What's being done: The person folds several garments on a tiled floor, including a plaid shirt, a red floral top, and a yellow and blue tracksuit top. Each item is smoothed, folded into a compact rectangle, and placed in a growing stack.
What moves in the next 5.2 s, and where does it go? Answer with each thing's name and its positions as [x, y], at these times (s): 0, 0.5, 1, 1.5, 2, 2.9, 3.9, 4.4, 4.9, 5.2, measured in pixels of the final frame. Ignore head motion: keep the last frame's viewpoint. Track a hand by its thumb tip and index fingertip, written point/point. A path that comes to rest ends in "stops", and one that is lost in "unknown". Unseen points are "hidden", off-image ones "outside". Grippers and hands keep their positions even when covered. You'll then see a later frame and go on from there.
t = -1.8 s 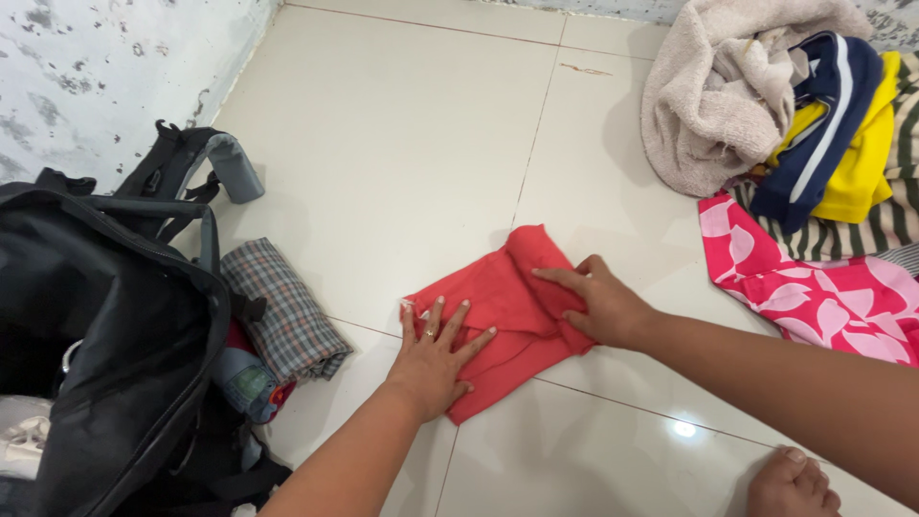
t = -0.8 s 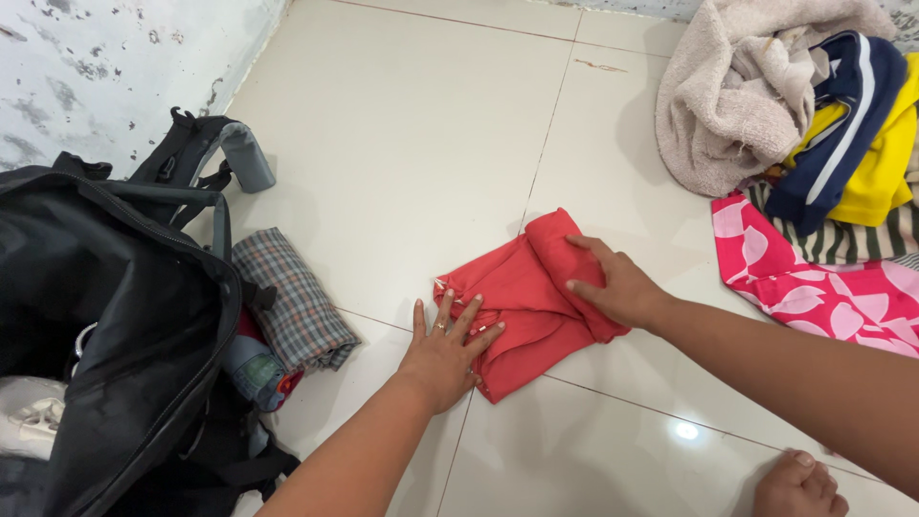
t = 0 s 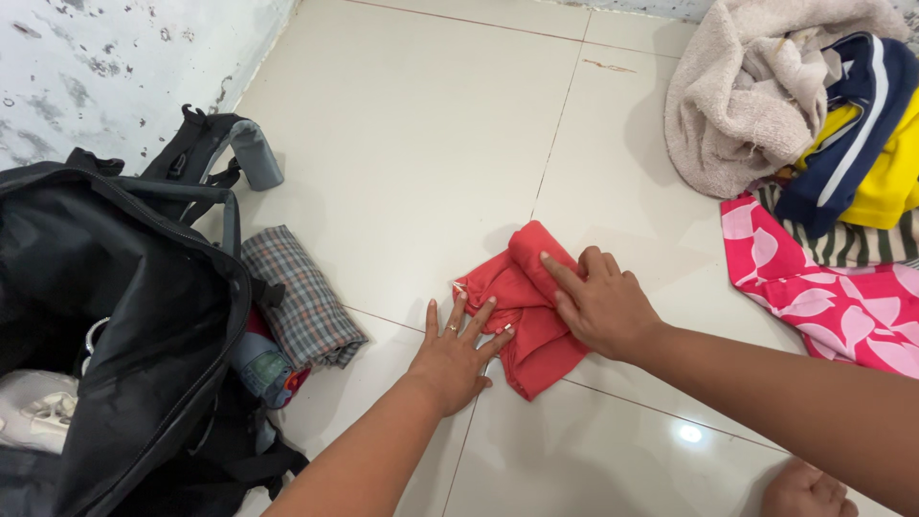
red garment: [531, 309] [541, 309] [564, 287] [559, 294] [550, 308] [548, 309] [497, 305] [344, 279] [340, 271] [328, 257]
right hand: [561, 304]/[549, 257] [557, 304]/[570, 250] [585, 288]/[594, 243] [572, 298]/[580, 249] [561, 297]/[553, 277] [546, 299]/[554, 273] [499, 306]/[508, 277] [516, 297]/[528, 275] [570, 300]/[568, 293] [610, 299]/[605, 293]

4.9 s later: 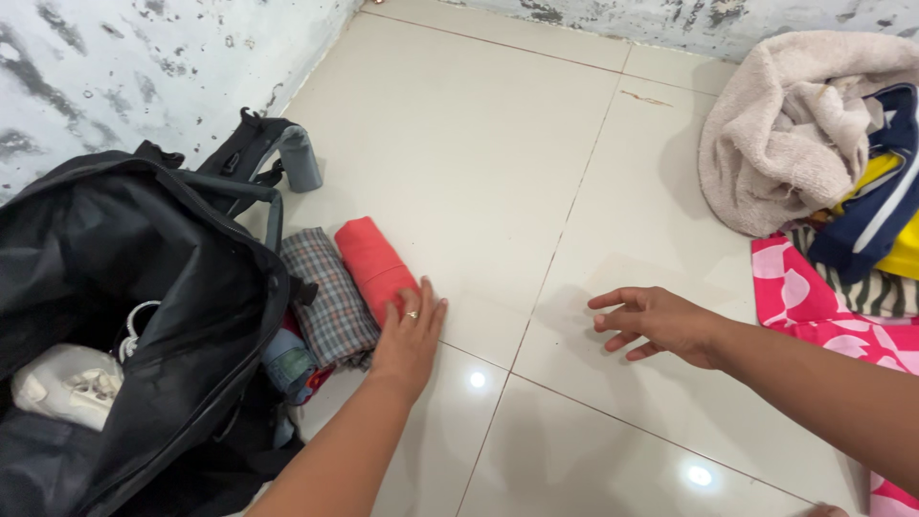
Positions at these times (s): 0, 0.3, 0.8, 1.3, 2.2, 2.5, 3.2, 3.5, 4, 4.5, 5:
red garment: [379, 271] [368, 257] [406, 260] stops
yellow and navy tracksuit top: [877, 194] [877, 194] [877, 194] outside outside [806, 260] [902, 275] [782, 296] [608, 309] [693, 290] [763, 299]
left hand: [423, 340]/[438, 295] [401, 322]/[414, 278] [430, 315]/[440, 260] [445, 305]/[456, 245] [518, 300]/[510, 248] [512, 300]/[505, 250] [641, 321]/[629, 311] [546, 285]/[550, 293] [495, 263]/[472, 238] [570, 288]/[559, 281] [652, 306]/[643, 276]
right hand: [595, 319]/[592, 312] [634, 321]/[629, 315] [754, 287]/[752, 267] [864, 252]/[876, 238] [684, 322]/[667, 296] [785, 311]/[760, 282] [628, 297]/[607, 285] [699, 275]/[675, 253] [667, 350]/[628, 315] [653, 298]/[618, 281] [629, 340]/[603, 273]

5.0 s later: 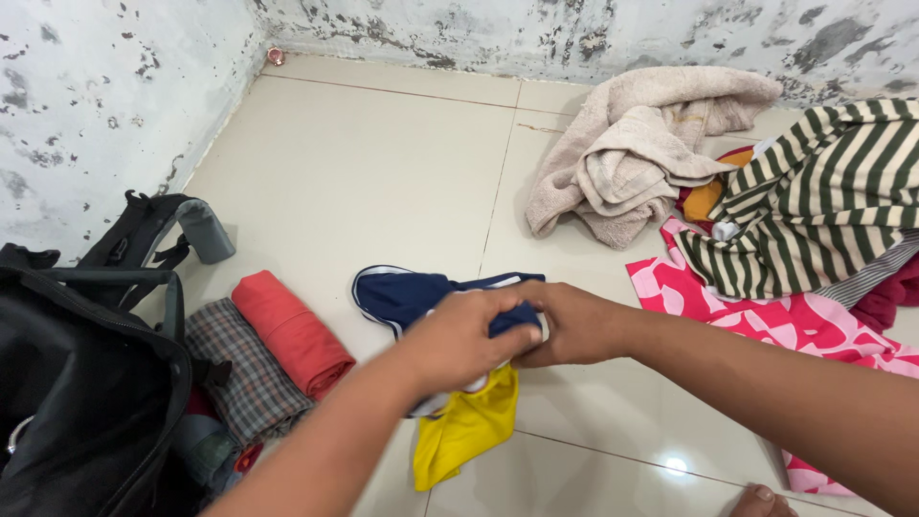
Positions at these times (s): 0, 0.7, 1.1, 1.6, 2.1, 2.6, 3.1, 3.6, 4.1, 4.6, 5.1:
yellow and navy tracksuit top: [457, 366] [411, 207] [466, 255] [463, 281] [468, 293] [466, 291] [491, 333] [494, 336] [492, 333] [495, 327] [467, 180]
left hand: [527, 338]/[523, 309] [260, 160]/[254, 130] [326, 305]/[349, 282] [367, 340]/[381, 331] [358, 367]/[368, 358] [350, 389]/[365, 382] [357, 434]/[375, 434] [377, 411]/[393, 358] [372, 479]/[382, 417] [361, 451]/[375, 431] [235, 135]/[232, 114]
right hand: [523, 370]/[496, 309] [576, 193]/[573, 156] [612, 283]/[586, 278] [617, 354]/[575, 334] [646, 388]/[627, 391] [630, 334]/[598, 304] [697, 398]/[692, 389] [735, 348]/[717, 338] [665, 408]/[657, 375] [715, 385]/[699, 379] [722, 42]/[721, 46]

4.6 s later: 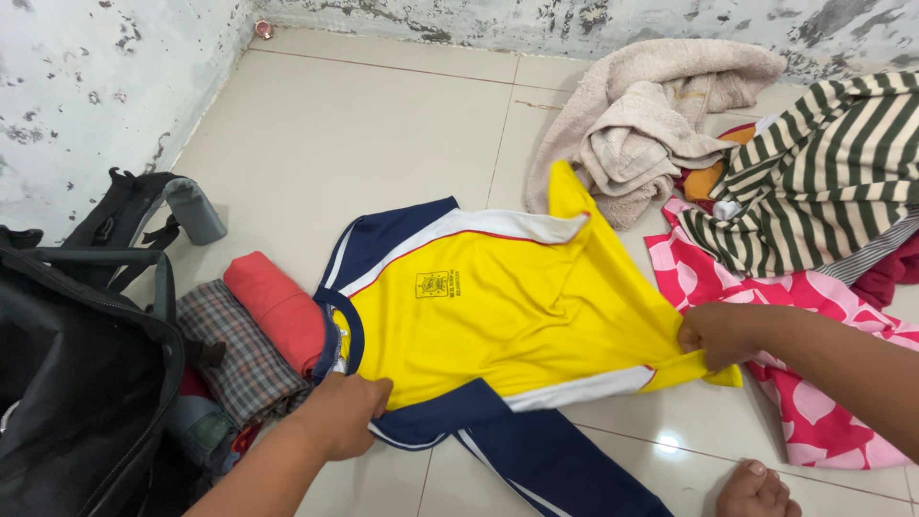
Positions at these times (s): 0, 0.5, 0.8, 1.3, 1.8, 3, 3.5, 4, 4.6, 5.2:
yellow and navy tracksuit top: [495, 309] [467, 155] [464, 85] [491, 244] [518, 324] [500, 289] stops
left hand: [362, 432]/[376, 413] [222, 108]/[219, 86] [141, 172]/[173, 183] [343, 392]/[353, 380] [354, 468]/[356, 459] [341, 371]/[333, 360] [329, 373]/[324, 374] [329, 378]/[318, 369] [332, 390]/[325, 374] [331, 393]/[325, 375]
right hand: [718, 366]/[702, 359] [737, 7]/[736, 10] [803, 49]/[778, 35] [709, 282]/[681, 283] [753, 371]/[747, 379] [677, 318]/[698, 293] [687, 318]/[692, 299] [730, 251]/[719, 253] [685, 300]/[700, 301] [713, 253]/[698, 261]

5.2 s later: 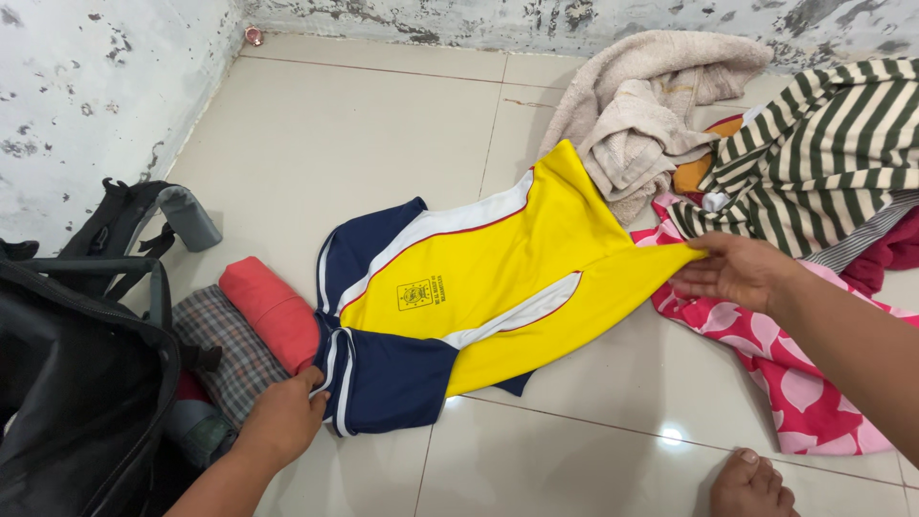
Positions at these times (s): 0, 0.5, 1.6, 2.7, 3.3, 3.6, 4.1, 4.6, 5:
yellow and navy tracksuit top: [488, 290] [490, 282] [484, 293] [478, 280] [473, 292] [476, 291] [472, 297] [474, 309] [470, 308]
left hand: [323, 396]/[317, 378] [325, 398]/[319, 381] [323, 408]/[320, 387] [318, 419]/[326, 385] [308, 426]/[322, 398] [300, 431]/[319, 405] [296, 435]/[317, 411] [287, 441]/[302, 414] [289, 437]/[292, 421]
right hand: [698, 246]/[684, 255] [707, 230]/[697, 217] [741, 439]/[746, 446] [436, 388]/[427, 377] [504, 355]/[493, 361] [486, 328]/[483, 335] [518, 394]/[507, 390] [586, 338]/[572, 342] [606, 279]/[603, 278]

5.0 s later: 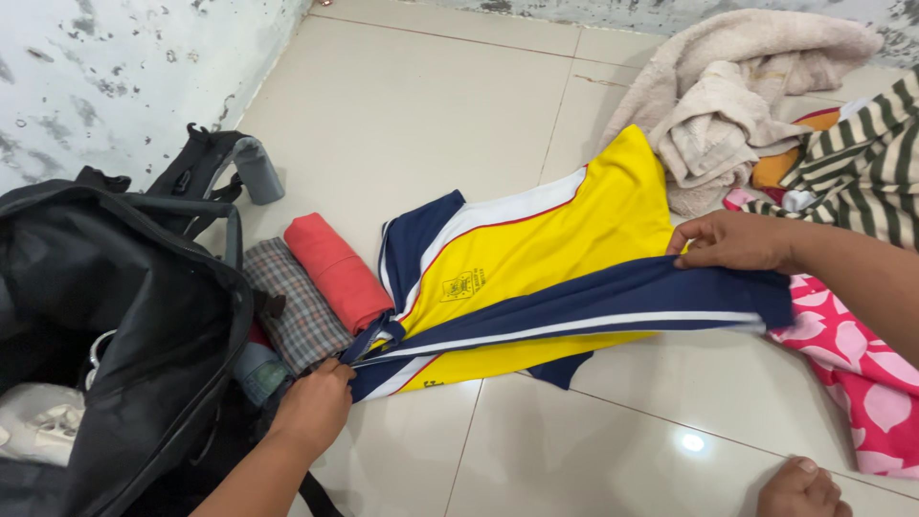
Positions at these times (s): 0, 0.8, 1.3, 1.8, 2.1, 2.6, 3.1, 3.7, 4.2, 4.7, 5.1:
yellow and navy tracksuit top: [531, 284] [535, 281] [533, 273] [532, 275] [535, 284] [530, 281] [535, 289] [549, 336] [550, 331] [531, 341] [529, 341]
left hand: [344, 390]/[348, 376] [345, 402]/[350, 373] [360, 373]/[349, 364] [349, 391]/[343, 381] [346, 398]/[353, 381] [396, 407]/[412, 376] [386, 405]/[414, 374] [427, 320]/[426, 287] [401, 265]/[402, 260] [422, 278]/[439, 259] [394, 263]/[409, 264]
right hand: [679, 267]/[674, 266] [709, 257]/[687, 231] [720, 104]/[695, 73] [709, 168]/[679, 144] [731, 245]/[695, 217] [716, 330]/[685, 285] [730, 323]/[686, 297] [700, 286]/[674, 251] [662, 294]/[615, 252] [551, 297]/[527, 244] [546, 287]/[540, 268]

